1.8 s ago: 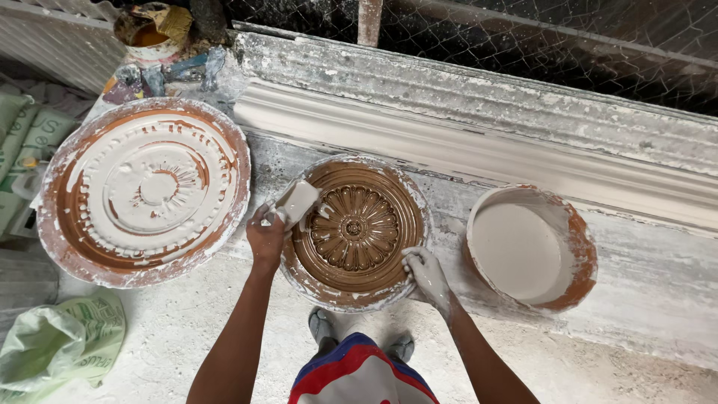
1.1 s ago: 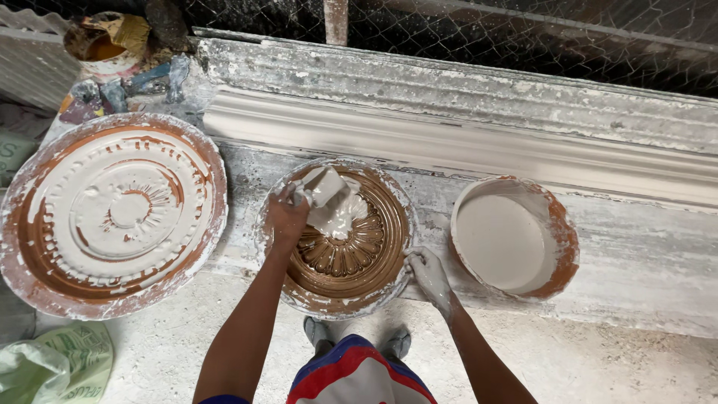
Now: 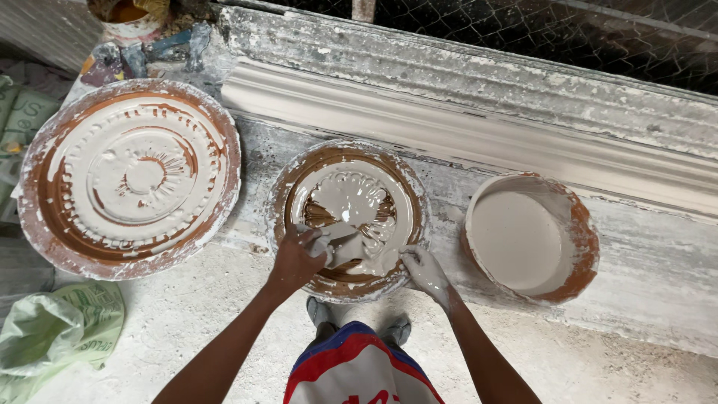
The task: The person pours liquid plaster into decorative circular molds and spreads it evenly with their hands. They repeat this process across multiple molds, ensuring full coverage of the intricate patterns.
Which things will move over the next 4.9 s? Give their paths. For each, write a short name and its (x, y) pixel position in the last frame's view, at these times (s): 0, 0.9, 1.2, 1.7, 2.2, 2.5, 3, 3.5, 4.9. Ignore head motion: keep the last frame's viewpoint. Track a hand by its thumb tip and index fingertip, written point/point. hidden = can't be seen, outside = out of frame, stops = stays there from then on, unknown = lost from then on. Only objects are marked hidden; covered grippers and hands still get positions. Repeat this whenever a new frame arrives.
plaster-coated plastic scoop: (342, 245) (292, 187) (346, 193) (375, 195) (375, 231) (417, 263) (457, 278) (470, 259) (470, 259)
left hand: (328, 252)/(319, 232) (295, 219)/(293, 195) (345, 225)/(344, 199) (373, 222)/(373, 197) (350, 238)/(342, 223) (394, 278)/(384, 267) (460, 303)/(442, 290) (397, 295)/(387, 277) (59, 210)/(37, 197)
right hand: (403, 255)/(399, 251) (405, 256)/(401, 250) (408, 254)/(403, 249) (423, 259)/(418, 253) (445, 282)/(440, 279) (465, 299)/(457, 292) (508, 331)/(498, 322) (475, 322)/(464, 313) (133, 170)/(126, 143)

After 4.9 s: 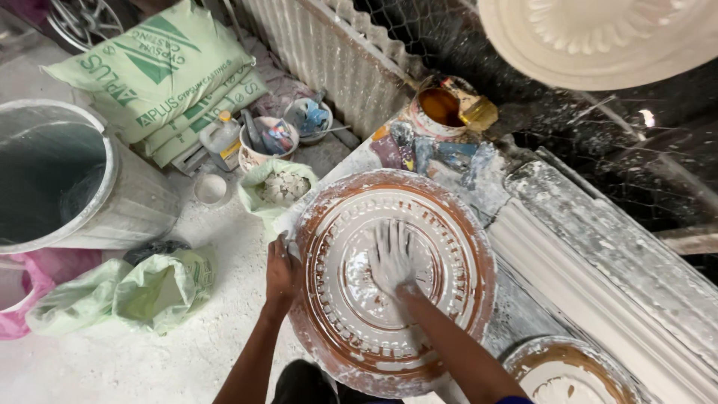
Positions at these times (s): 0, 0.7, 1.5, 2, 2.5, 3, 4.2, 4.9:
left hand: (293, 255)/(285, 234) (287, 235)/(296, 225) stops
right hand: (371, 250)/(381, 222) (315, 261)/(321, 234) (371, 207)/(374, 186) (391, 222)/(377, 205) (442, 257)/(448, 233) (416, 293)/(447, 291) (330, 222)/(341, 203) (348, 267)/(354, 248)

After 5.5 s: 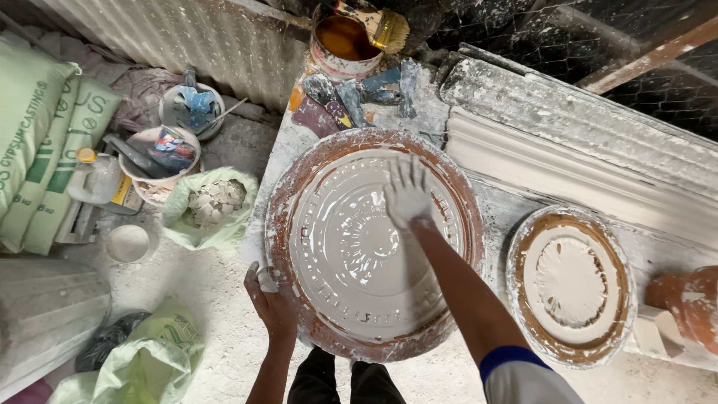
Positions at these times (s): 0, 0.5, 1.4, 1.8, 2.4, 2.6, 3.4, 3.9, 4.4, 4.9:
left hand: (262, 275)/(258, 264) (267, 274)/(265, 261) (252, 285)/(252, 267) (252, 287)/(253, 268) (252, 291)/(254, 272) (250, 293)/(254, 273) (259, 286)/(257, 268) stops
right hand: (386, 183)/(394, 157) (405, 201)/(427, 179) (294, 270)/(304, 237) (372, 343)/(351, 316) (429, 289)/(433, 256) (422, 256)/(442, 231) (315, 190)/(331, 163) (373, 297)/(362, 272) (361, 192)/(382, 170) (299, 260)/(299, 229)

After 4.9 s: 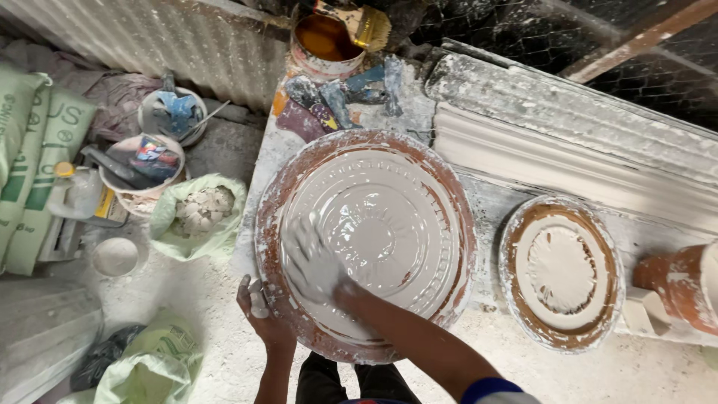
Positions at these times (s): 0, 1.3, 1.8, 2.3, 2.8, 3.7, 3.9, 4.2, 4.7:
left hand: (250, 296)/(255, 277) (255, 298)/(242, 282) (301, 267)/(273, 263) (505, 305)/(500, 279) (494, 301)/(479, 277) (511, 311)/(498, 287) (512, 313)/(498, 288) (508, 311)/(496, 290) (511, 309)/(501, 284)
right hand: (288, 265)/(286, 233) (419, 234)/(429, 204) (501, 256)/(517, 235) (552, 267)/(563, 246) (540, 283)/(536, 255) (564, 271)/(571, 244) (551, 259)/(561, 233) (536, 238)/(549, 222) (534, 309)/(536, 276)

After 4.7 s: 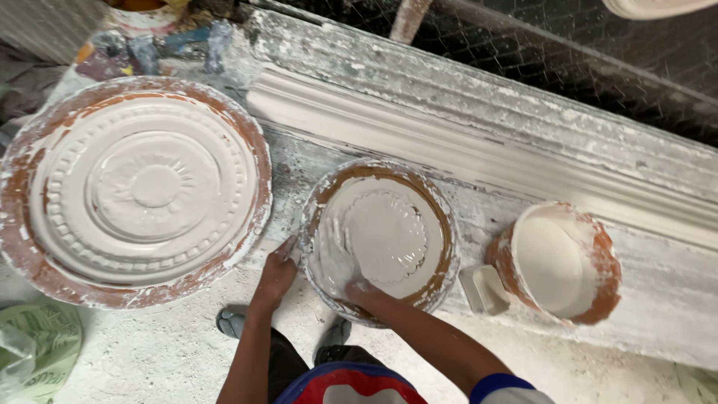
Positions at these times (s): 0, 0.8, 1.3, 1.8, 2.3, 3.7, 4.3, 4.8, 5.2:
left hand: (295, 257)/(295, 234) (303, 255)/(293, 234) (301, 261)/(291, 240) (295, 268)/(289, 243) (300, 273)/(292, 248) (302, 259)/(292, 242) (294, 265)/(292, 245) stops
right hand: (313, 255)/(326, 224) (419, 291)/(420, 261) (393, 228)/(401, 200) (344, 215)/(330, 194) (389, 201)/(384, 174) (337, 250)/(331, 228) (327, 228)/(347, 208) (380, 243)/(406, 228) (382, 193)/(412, 186)

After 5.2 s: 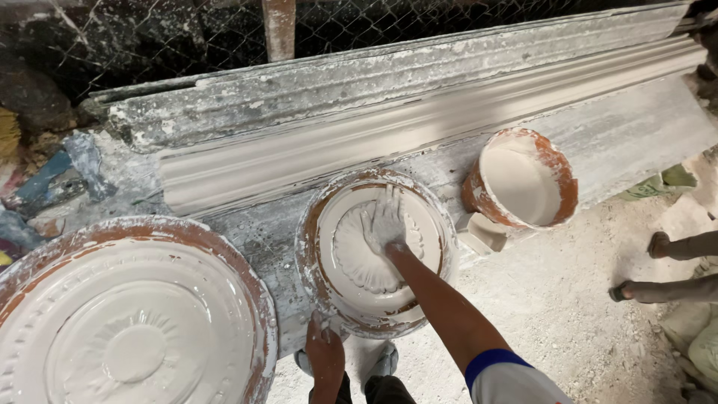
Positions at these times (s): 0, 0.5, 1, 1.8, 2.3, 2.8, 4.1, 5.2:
plaster-coated plastic scoop: (484, 235) (484, 235) (484, 235) (484, 235) (488, 262) (567, 181) (524, 183) (563, 175)
left hand: (330, 329)/(313, 310) (326, 320)/(312, 299) (326, 330)/(320, 320) (486, 267)/(459, 260) (486, 277)/(463, 282) (556, 200)/(517, 194) (501, 194)/(491, 184) (550, 186)/(521, 183)
right hand: (363, 211)/(384, 188) (360, 285)/(368, 268) (422, 216)/(409, 210) (554, 183)/(541, 178) (578, 176)/(567, 175) (574, 183)/(562, 183) (580, 185)/(567, 186) (576, 178)/(567, 178)

